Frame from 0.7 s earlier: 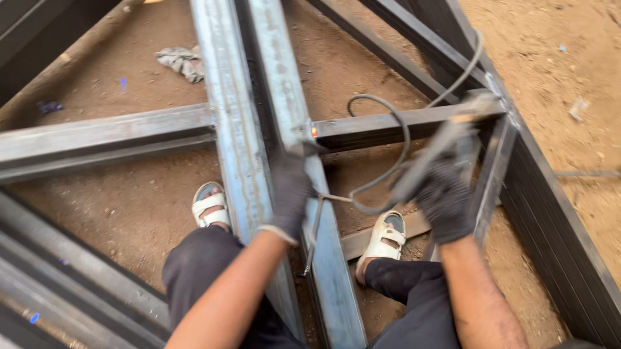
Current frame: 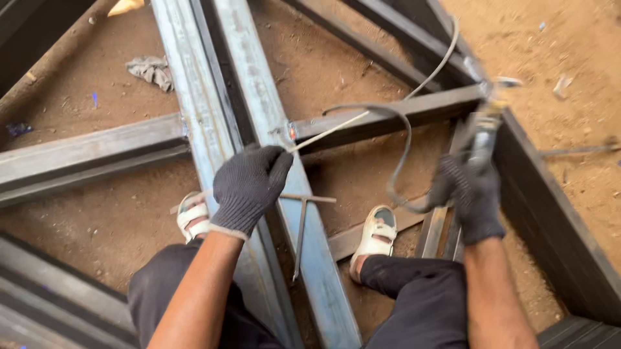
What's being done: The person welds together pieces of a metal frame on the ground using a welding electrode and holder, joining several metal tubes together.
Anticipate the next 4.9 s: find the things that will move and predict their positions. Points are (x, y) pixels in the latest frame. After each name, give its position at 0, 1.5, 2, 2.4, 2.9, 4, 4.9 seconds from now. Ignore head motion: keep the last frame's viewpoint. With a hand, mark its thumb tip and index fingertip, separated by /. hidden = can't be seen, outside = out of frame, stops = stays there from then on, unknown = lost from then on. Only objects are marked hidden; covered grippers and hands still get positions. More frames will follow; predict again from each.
welding electrode holder: (480, 145) (346, 189) (348, 188) (348, 187) (376, 174) (393, 222) (379, 224)
welding electrode rod: (289, 151) (198, 124) (199, 110) (212, 109) (253, 145) (301, 155) (328, 168)
grey welding cable: (407, 124) (386, 121) (384, 121) (383, 121) (386, 124) stops
left hand: (287, 156)/(280, 158) (206, 119)/(199, 114) (228, 113)/(228, 106) (237, 114)/(242, 107) (246, 126)/(213, 108) (267, 143)/(230, 112) (250, 110)/(243, 108)
right hand: (450, 163)/(456, 159) (345, 212)/(345, 208) (346, 212)/(347, 206) (343, 213)/(347, 204) (368, 211)/(380, 184) (379, 250)/(384, 211) (357, 246)/(384, 220)

